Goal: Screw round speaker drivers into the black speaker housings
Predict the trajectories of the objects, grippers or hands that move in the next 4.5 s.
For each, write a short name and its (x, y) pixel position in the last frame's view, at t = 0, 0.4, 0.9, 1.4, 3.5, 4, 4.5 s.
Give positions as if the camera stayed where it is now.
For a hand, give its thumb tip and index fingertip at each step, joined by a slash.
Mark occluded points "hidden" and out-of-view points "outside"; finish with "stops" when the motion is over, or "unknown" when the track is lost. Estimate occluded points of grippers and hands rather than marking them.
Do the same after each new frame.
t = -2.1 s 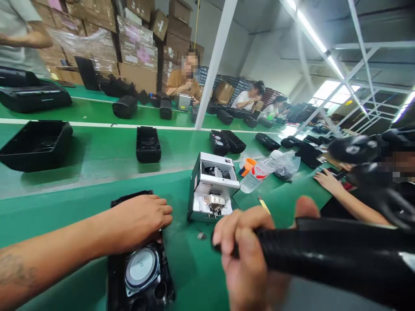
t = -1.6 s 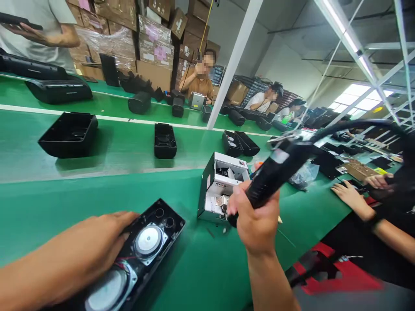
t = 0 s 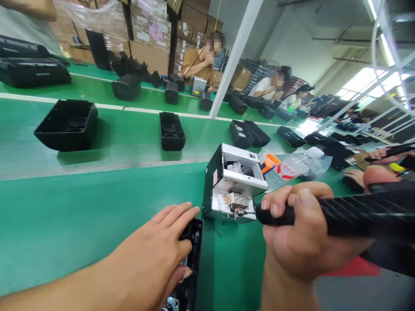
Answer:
black electric screwdriver: (350, 214) (351, 181) (349, 233) (291, 262) (381, 226) (310, 264) (248, 272)
black speaker housing with two round drivers: (176, 281) (175, 278) (166, 285) (166, 285) (172, 266) (163, 273) (162, 276)
left hand: (180, 264)/(186, 259) (181, 255)/(185, 262) (238, 165)/(239, 169) (163, 270)/(183, 205) (149, 239)/(162, 205) (149, 237)/(166, 204) (152, 242)/(167, 203)
right hand: (296, 189)/(366, 165) (270, 177)/(316, 154) (277, 219)/(313, 189) (247, 235)/(248, 268) (293, 193)/(356, 179) (272, 232)/(292, 226) (219, 253)/(218, 279)

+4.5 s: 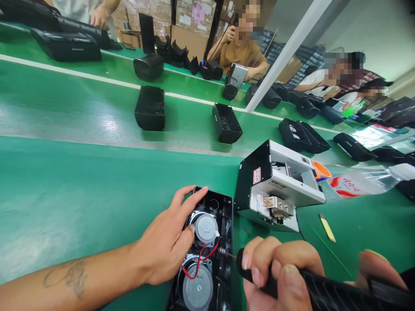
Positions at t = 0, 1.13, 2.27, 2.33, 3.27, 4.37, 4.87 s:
black electric screwdriver: (327, 292) (336, 283) outside outside hidden outside hidden
black speaker housing with two round drivers: (203, 257) (211, 258) (200, 252) (201, 252) (206, 248) (201, 239) (199, 244)
left hand: (189, 222)/(205, 190) (195, 224)/(204, 192) (184, 215)/(197, 182) (184, 216)/(197, 182) (188, 214)/(200, 182) (186, 210)/(186, 174) (185, 213)/(186, 175)
right hand: (284, 258)/(275, 283) (235, 245)/(240, 241) unknown

